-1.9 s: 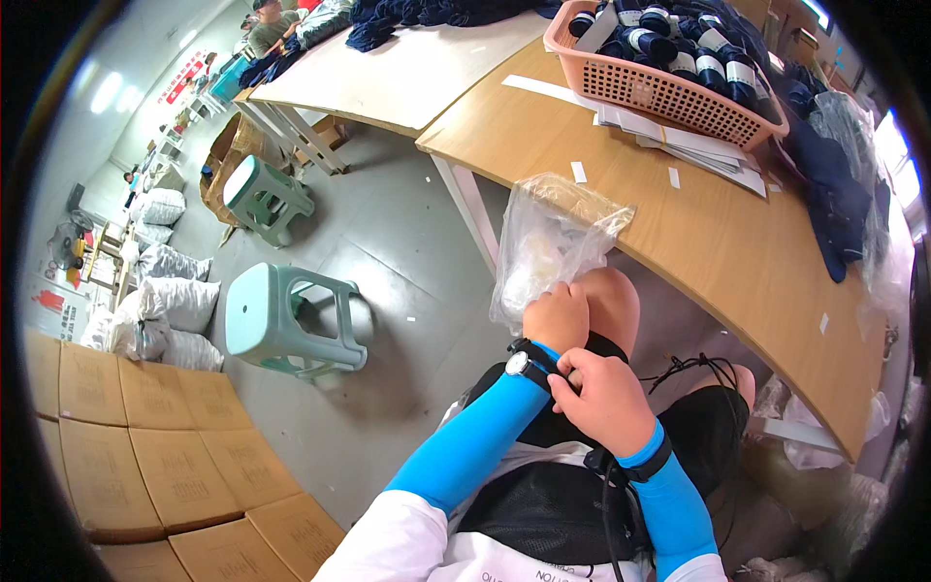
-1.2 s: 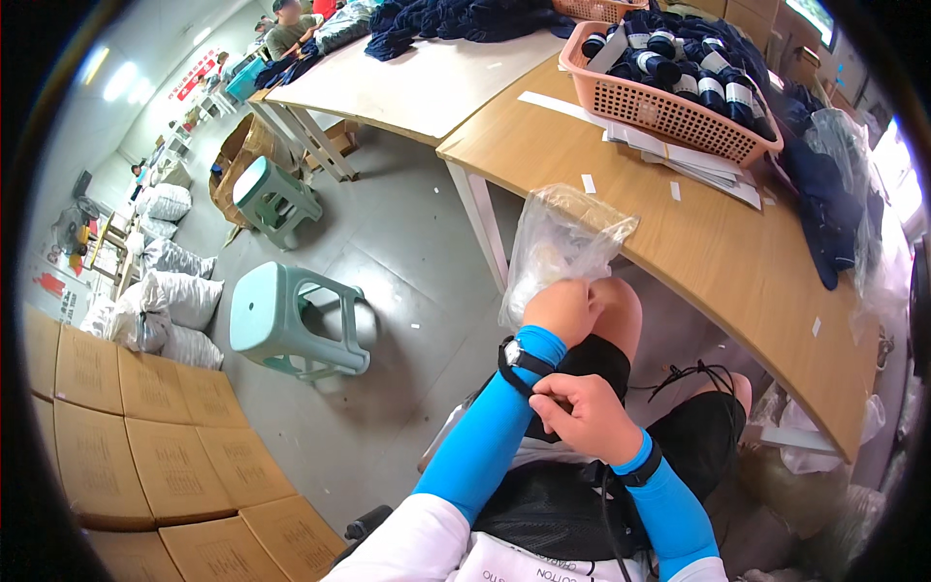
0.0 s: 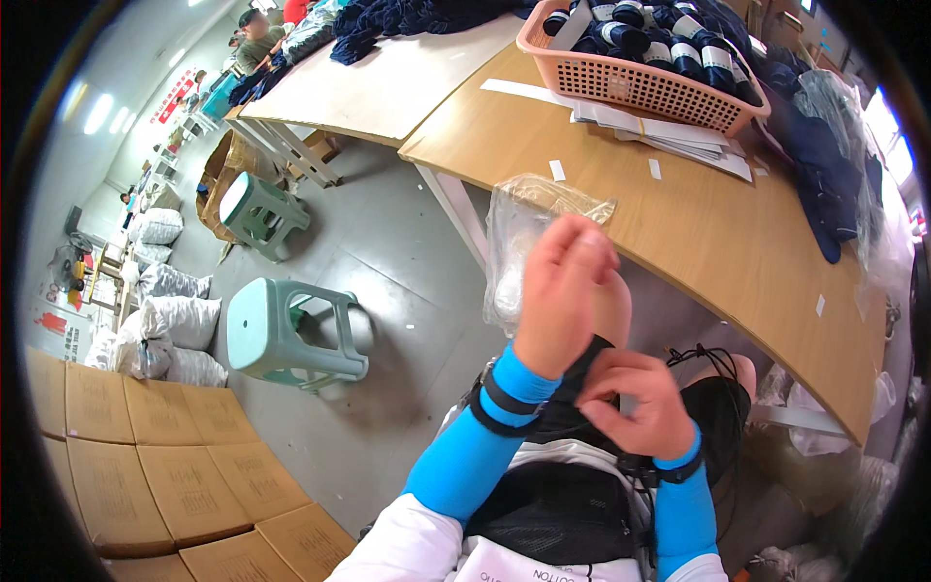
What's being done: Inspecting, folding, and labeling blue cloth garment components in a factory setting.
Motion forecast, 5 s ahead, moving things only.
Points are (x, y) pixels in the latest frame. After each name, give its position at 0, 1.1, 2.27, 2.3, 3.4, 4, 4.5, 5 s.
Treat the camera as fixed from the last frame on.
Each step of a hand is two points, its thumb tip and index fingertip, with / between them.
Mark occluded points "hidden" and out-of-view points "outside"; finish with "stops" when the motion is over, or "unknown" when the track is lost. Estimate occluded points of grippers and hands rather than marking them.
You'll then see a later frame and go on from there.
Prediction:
left hand: (582, 233)/(591, 243) (685, 180)/(682, 219) (687, 196)/(669, 213) (688, 200)/(669, 217) (703, 408)/(692, 404) (666, 571)/(662, 565) (673, 199)/(690, 242) (533, 179)/(540, 202)
right hand: (585, 406)/(589, 403) (565, 418)/(579, 398) (585, 439)/(602, 426) (584, 439)/(600, 426) (739, 447)/(748, 431) (661, 428)/(643, 411) (610, 449)/(585, 402) (580, 429)/(577, 361)

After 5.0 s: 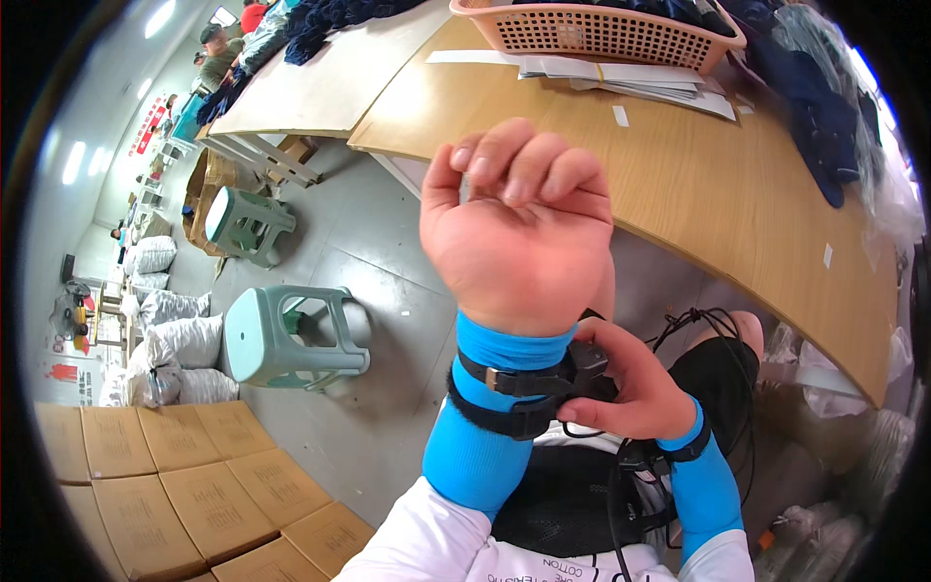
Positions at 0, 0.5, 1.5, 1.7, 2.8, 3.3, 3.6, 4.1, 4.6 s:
left hand: (459, 147)/(465, 172) (478, 149)/(478, 202) (693, 291)/(679, 298) (711, 239)/(699, 279) (629, 121)/(613, 161) (635, 116)/(629, 151) (634, 110)/(640, 155) (675, 163)/(658, 181) (699, 291)/(686, 298)
right hand: (561, 415)/(552, 341) (554, 417)/(530, 368) (660, 391)/(668, 363) (636, 411)/(645, 399) (592, 385)/(604, 381) (580, 396)/(589, 375) (577, 401)/(577, 390) (582, 400)/(595, 385) (627, 453)/(640, 443)

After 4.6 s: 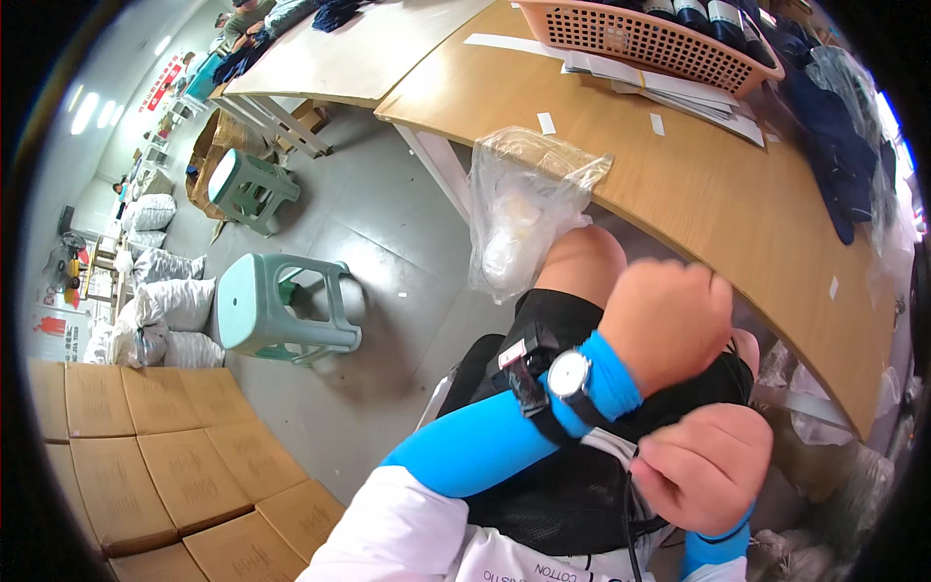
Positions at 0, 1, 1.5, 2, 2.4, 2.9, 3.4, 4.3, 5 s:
left hand: (714, 304)/(701, 309) (632, 340)/(623, 344) (646, 405)/(651, 387) (602, 345)/(624, 343) (570, 360)/(590, 348) (619, 390)/(631, 381) (562, 325)/(570, 320) (583, 337)/(602, 316) (645, 334)/(662, 337)
right hand: (635, 457)/(652, 448) (562, 383)/(577, 379) (596, 376)/(600, 365) (600, 395)/(605, 384) (565, 411)/(589, 385) (576, 417)/(585, 383) (568, 396)/(580, 376) (579, 389)/(580, 379) (549, 384)/(556, 368)

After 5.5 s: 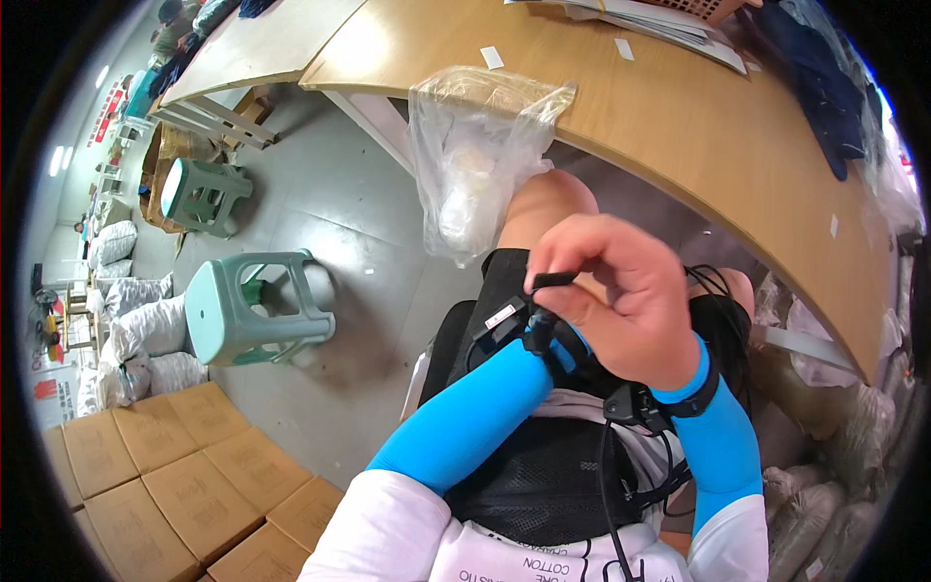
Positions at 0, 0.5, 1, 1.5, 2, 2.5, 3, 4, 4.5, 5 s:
left hand: (676, 271)/(683, 291) (711, 268)/(702, 304) (701, 116)/(732, 201) (755, 149)/(741, 168) (706, 294)/(685, 297) (697, 332)/(675, 336) (681, 341)/(659, 346) (715, 90)/(695, 100) (717, 25)/(715, 46) (891, 161)/(891, 204)
right hand: (540, 297)/(557, 276) (595, 459)/(595, 444) (653, 509)/(652, 500) (595, 483)/(598, 466) (637, 451)/(644, 425) (609, 409)/(599, 395) (593, 410)/(587, 395) (568, 444)/(574, 415) (612, 478)/(620, 461) (572, 442)/(572, 423)

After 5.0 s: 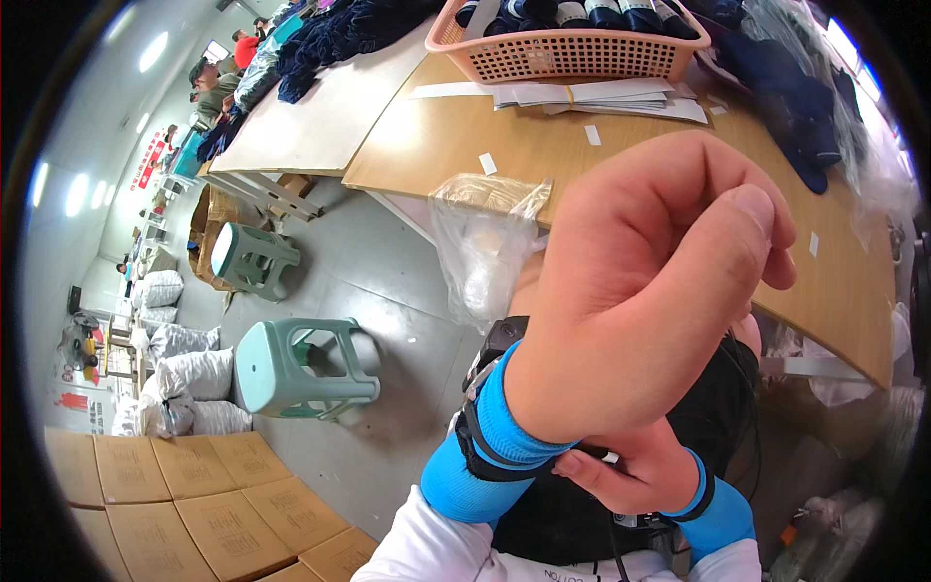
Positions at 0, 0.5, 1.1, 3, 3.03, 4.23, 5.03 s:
left hand: (751, 199)/(765, 234) (742, 231)/(766, 287) (753, 382)/(757, 356) (715, 225)/(741, 246) (696, 211)/(726, 231) (620, 202)/(651, 189) (647, 217)/(661, 178)
right hand: (556, 463)/(558, 449) (550, 474)/(553, 433) (676, 514)/(673, 473) (605, 433)/(580, 400) (599, 435)/(576, 395) (566, 473)/(580, 449) (779, 323)/(793, 279)

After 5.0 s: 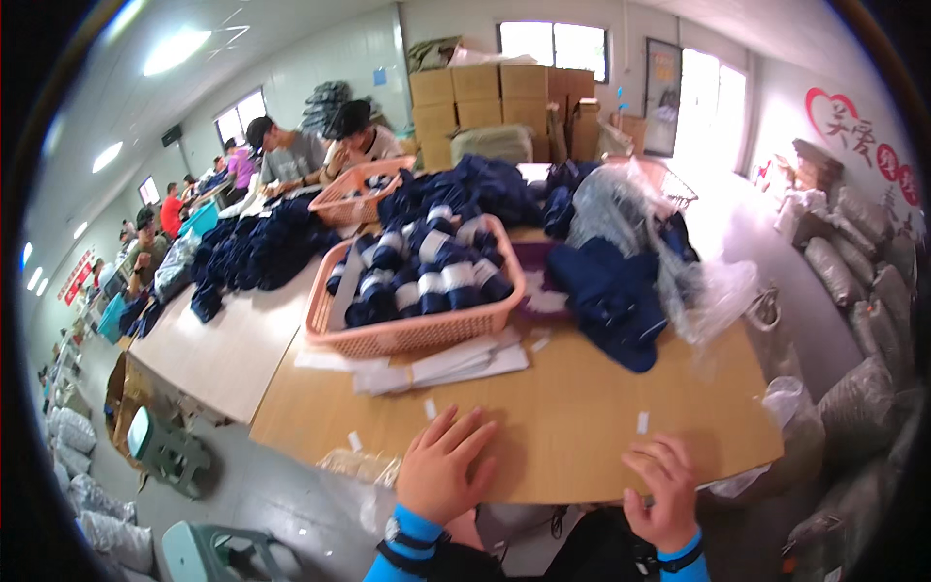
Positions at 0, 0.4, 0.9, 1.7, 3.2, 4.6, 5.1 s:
black cable: hidden hidden hidden hidden (466, 537) (513, 569) hidden
left hand: (487, 459)/(492, 428) (490, 463)/(489, 431) (486, 467)/(486, 437) (491, 452)/(486, 434) outside (475, 532)/(475, 515) (605, 444)/(604, 432)
right hand: (623, 495)/(629, 458) (620, 477)/(629, 443) (694, 459)/(702, 423) (677, 458)/(678, 438) (625, 549)/(635, 540) (749, 561)/(752, 553) unknown

